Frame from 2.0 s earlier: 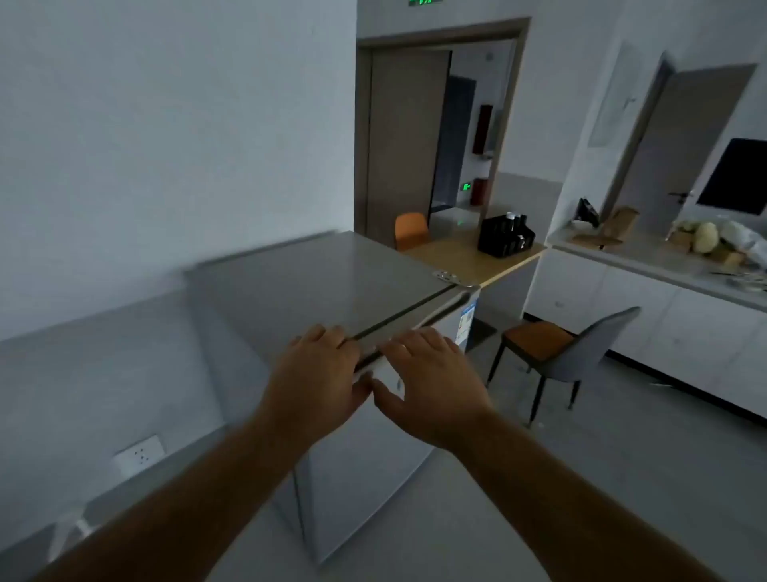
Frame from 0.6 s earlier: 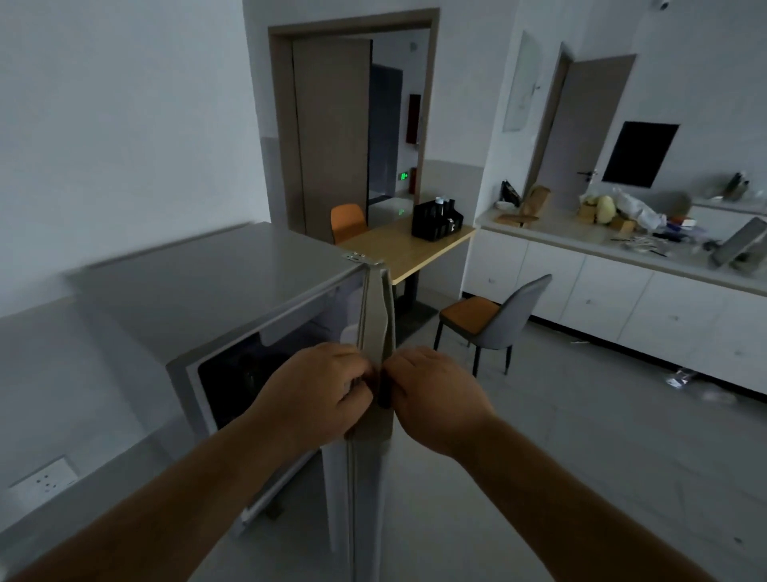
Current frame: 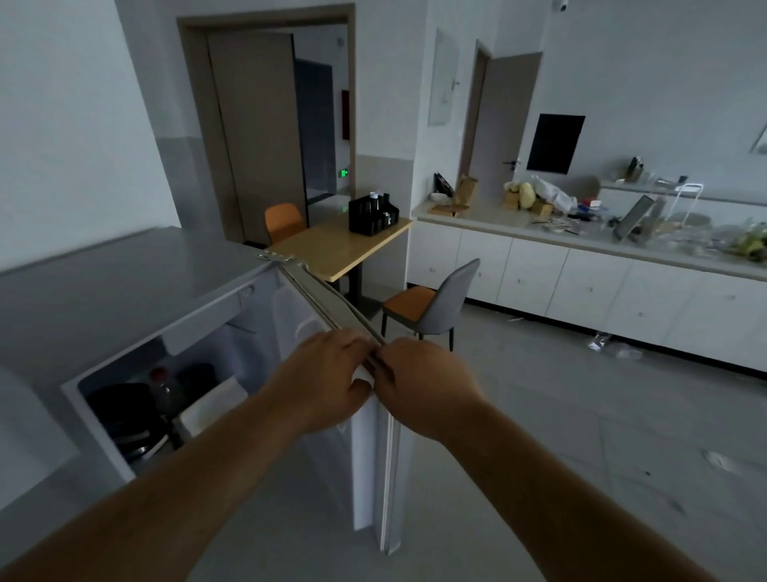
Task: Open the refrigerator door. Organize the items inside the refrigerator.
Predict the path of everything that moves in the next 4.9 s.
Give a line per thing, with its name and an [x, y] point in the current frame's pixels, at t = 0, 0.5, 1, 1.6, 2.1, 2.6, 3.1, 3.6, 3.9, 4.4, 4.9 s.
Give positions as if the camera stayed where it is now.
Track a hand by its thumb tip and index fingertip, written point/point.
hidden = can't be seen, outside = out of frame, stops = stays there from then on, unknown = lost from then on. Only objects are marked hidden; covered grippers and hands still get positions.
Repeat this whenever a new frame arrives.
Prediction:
gray refrigerator door: [339, 390] [356, 376] [364, 371] [367, 367] [376, 365] [401, 342] stops
white paper bag: [213, 407] [213, 407] [213, 407] [213, 407] [213, 407] [213, 407] [213, 407] [213, 407] [212, 405] [230, 404] [247, 395]
left hand: [370, 377]/[378, 352] [414, 371]/[416, 330] [426, 352]/[430, 308] [432, 337]/[432, 294] [416, 333]/[417, 294] [318, 356]/[310, 344] [230, 399]/[216, 383] [212, 410]/[195, 389] [192, 409]/[192, 395] [205, 405]/[207, 396] [235, 373]/[237, 370]
right hand: [374, 359]/[380, 371] [412, 357]/[416, 332] [428, 342]/[437, 312] [430, 333]/[449, 295] [424, 324]/[436, 285] [318, 346]/[316, 323] [234, 394]/[231, 369] [228, 396]/[216, 372] [227, 392]/[213, 384] [242, 379]/[242, 383] [265, 373]/[264, 375]

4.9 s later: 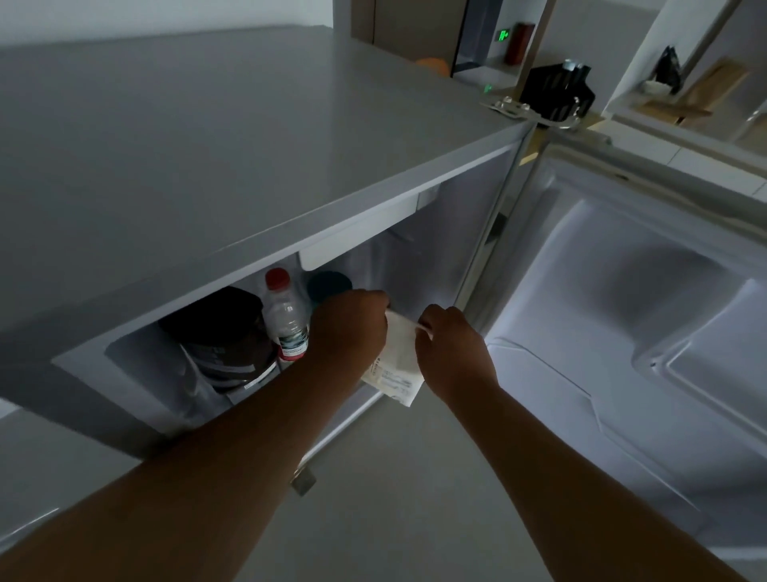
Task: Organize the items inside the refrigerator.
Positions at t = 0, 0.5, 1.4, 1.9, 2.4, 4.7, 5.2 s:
white paper bag: [397, 358] [413, 327] [372, 281] [394, 289] stops
jar with teal lid: [328, 289] [328, 289] [328, 289] [327, 298] [334, 299] [322, 312] [322, 312]
left hand: [379, 309]/[381, 304] [407, 293]/[405, 268] [398, 324]/[383, 274] [372, 347]/[343, 322] [371, 351]/[354, 326] [293, 390]/[249, 355] [281, 385]/[237, 357]
right hand: [424, 325]/[421, 326] [428, 308]/[427, 301] [391, 278]/[392, 269] [319, 300]/[327, 260] [328, 309]/[331, 261] [231, 342]/[236, 283] [217, 354]/[230, 284]

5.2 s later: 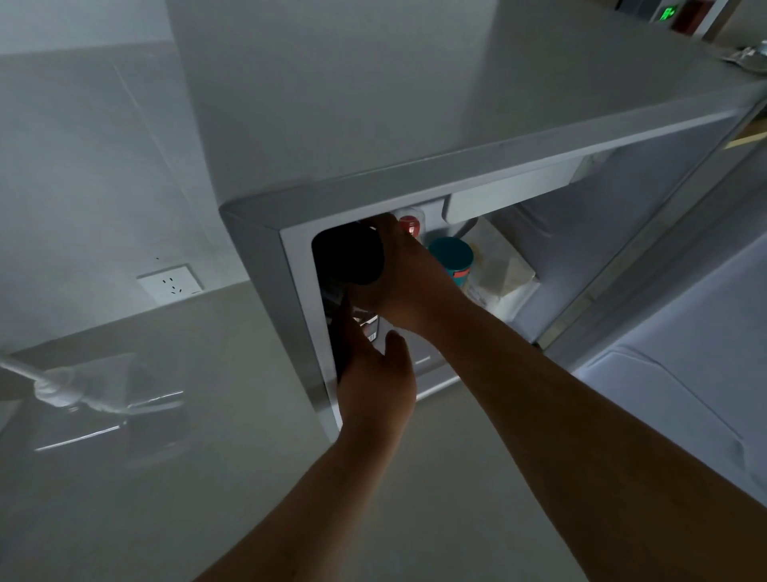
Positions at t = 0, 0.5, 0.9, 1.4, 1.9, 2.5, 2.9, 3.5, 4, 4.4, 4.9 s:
dark tub with black lid: [350, 266] [414, 338] [383, 349] [364, 348] [364, 351] [353, 356] stops
round transparent plastic lid: hidden [344, 300] [344, 300] [344, 300] [344, 300] [338, 296] [341, 298] [400, 295] [379, 290] [374, 291] [381, 296]
transparent plastic container: hidden [402, 224] [402, 224] [402, 224] [402, 224] [402, 224] [402, 224] [408, 229] [413, 233] [416, 237] [445, 230]
left hand: [390, 336]/[353, 299] [390, 347]/[414, 355] [380, 366]/[391, 370] [376, 361]/[384, 367] [378, 362]/[403, 380] [374, 372]/[388, 385] [383, 355]/[401, 386] [386, 318]/[412, 323] [372, 311]/[380, 309] [363, 312]/[365, 312] [369, 311]/[369, 313]
right hand: [341, 290]/[363, 227] [423, 373]/[412, 302] [406, 367]/[397, 326] [397, 368]/[390, 325] [420, 339]/[396, 317] [342, 316]/[340, 280] [342, 323]/[346, 278] [389, 337]/[409, 284] [420, 277]/[435, 236] [387, 246]/[417, 226] [411, 244]/[452, 215]

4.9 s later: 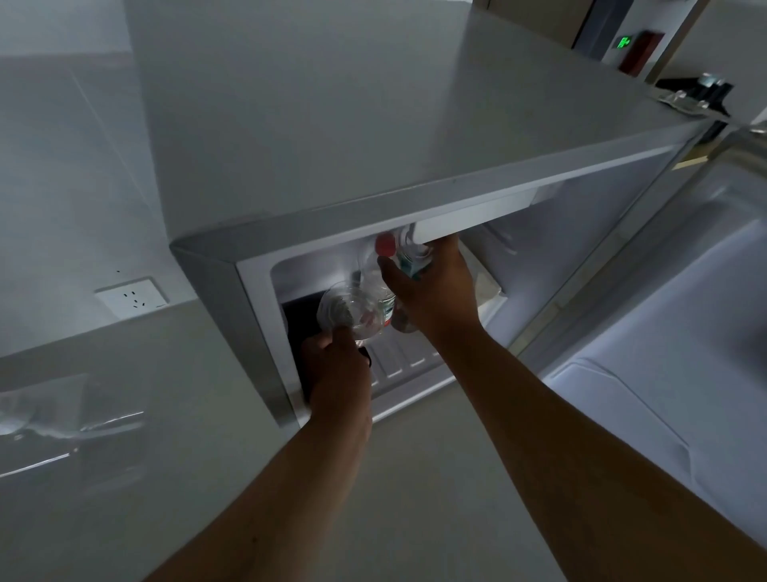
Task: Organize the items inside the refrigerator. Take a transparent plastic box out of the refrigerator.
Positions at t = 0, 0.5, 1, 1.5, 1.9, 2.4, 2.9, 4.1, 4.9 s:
round transparent plastic lid: [351, 313] [370, 310] [409, 316] [441, 328] [454, 333] [463, 347] [469, 352] [466, 411] [438, 474]
transparent plastic container: [413, 248] [451, 293] [464, 319] [461, 358] [459, 393] [474, 388] [478, 391] [465, 446] [435, 515]
left hand: [340, 327]/[339, 329] [354, 314]/[354, 318] [401, 321]/[395, 322] [438, 331]/[432, 311] [451, 369]/[447, 340] [458, 362]/[456, 340] [475, 378]/[459, 318] [469, 450]/[472, 376] [425, 459]/[432, 457]
right hand: [381, 261]/[421, 233] [421, 297]/[454, 269] [441, 317]/[475, 296] [442, 359]/[462, 325] [456, 369]/[450, 358] [474, 360]/[461, 350] [477, 354]/[466, 352] [489, 404]/[457, 398] [458, 464]/[426, 457]

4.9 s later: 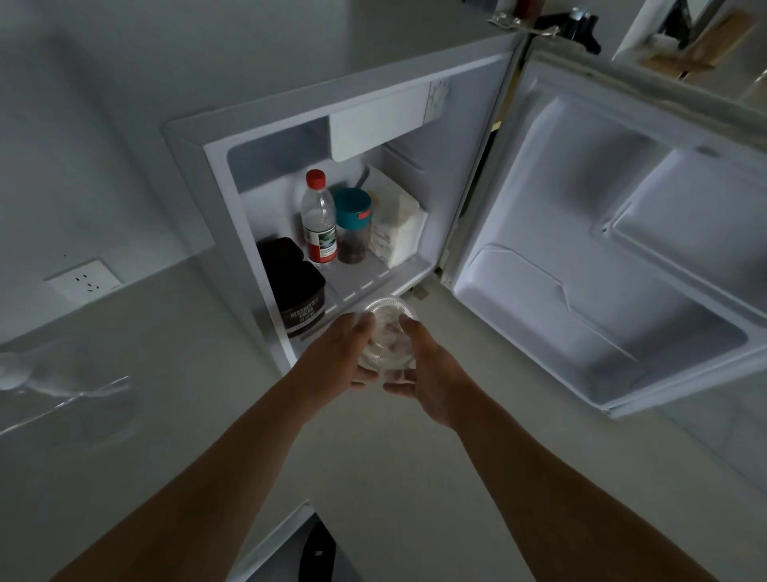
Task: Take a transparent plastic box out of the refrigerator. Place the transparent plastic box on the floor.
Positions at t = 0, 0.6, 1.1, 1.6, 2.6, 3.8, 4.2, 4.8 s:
gray refrigerator door: [605, 240] [605, 240] [605, 240] [605, 240] [605, 240] [605, 240] [605, 240] [570, 250]
round transparent plastic lid: [387, 330] [335, 365] [243, 403] [225, 386] [239, 394] hidden hidden hidden
transparent plastic container: [387, 348] [334, 387] [228, 418] [205, 395] [222, 399] hidden hidden hidden
left hand: [373, 312]/[380, 317] [331, 367]/[335, 361] [227, 401]/[230, 397] [206, 376]/[204, 373] [208, 391]/[200, 388] [556, 249]/[548, 195] outside outside
right hand: [399, 317]/[380, 331] [354, 358]/[349, 368] [254, 388]/[258, 397] [219, 372]/[232, 372] [244, 388]/[260, 382] [566, 255]/[571, 230] outside outside

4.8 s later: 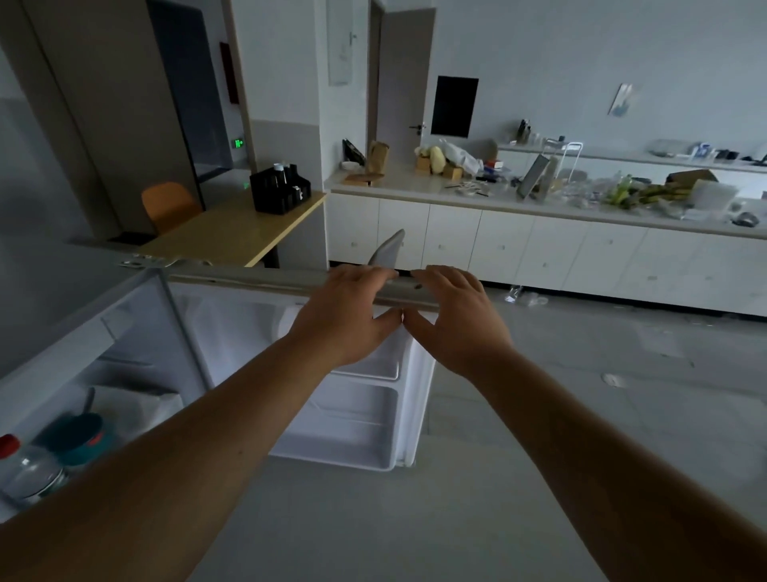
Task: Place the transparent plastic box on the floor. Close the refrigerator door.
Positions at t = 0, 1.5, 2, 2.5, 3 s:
gray refrigerator door: [306, 366] [237, 470] [93, 531] [8, 542] outside
left hand: [402, 308]/[392, 266] [260, 357]/[258, 356] [118, 376]/[133, 372] outside outside
right hand: [404, 307]/[415, 273] [256, 407]/[261, 423] [91, 481]/[68, 483] outside outside

